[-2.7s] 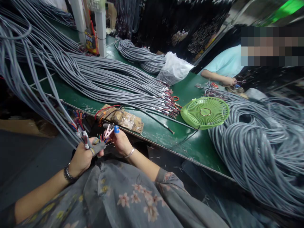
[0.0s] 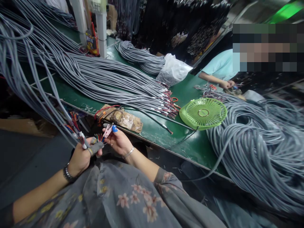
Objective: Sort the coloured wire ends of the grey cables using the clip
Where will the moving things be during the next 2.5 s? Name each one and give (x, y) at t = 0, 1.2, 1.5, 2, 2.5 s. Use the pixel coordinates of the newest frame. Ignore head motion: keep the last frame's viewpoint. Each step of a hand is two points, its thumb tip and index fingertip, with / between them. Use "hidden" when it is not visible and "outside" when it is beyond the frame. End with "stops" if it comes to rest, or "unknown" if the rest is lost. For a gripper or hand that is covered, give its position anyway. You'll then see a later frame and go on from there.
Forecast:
right hand: (110, 123)/(105, 128) (110, 122)/(103, 129) (109, 121)/(104, 128) (112, 120)/(104, 129) (110, 127)/(105, 134)

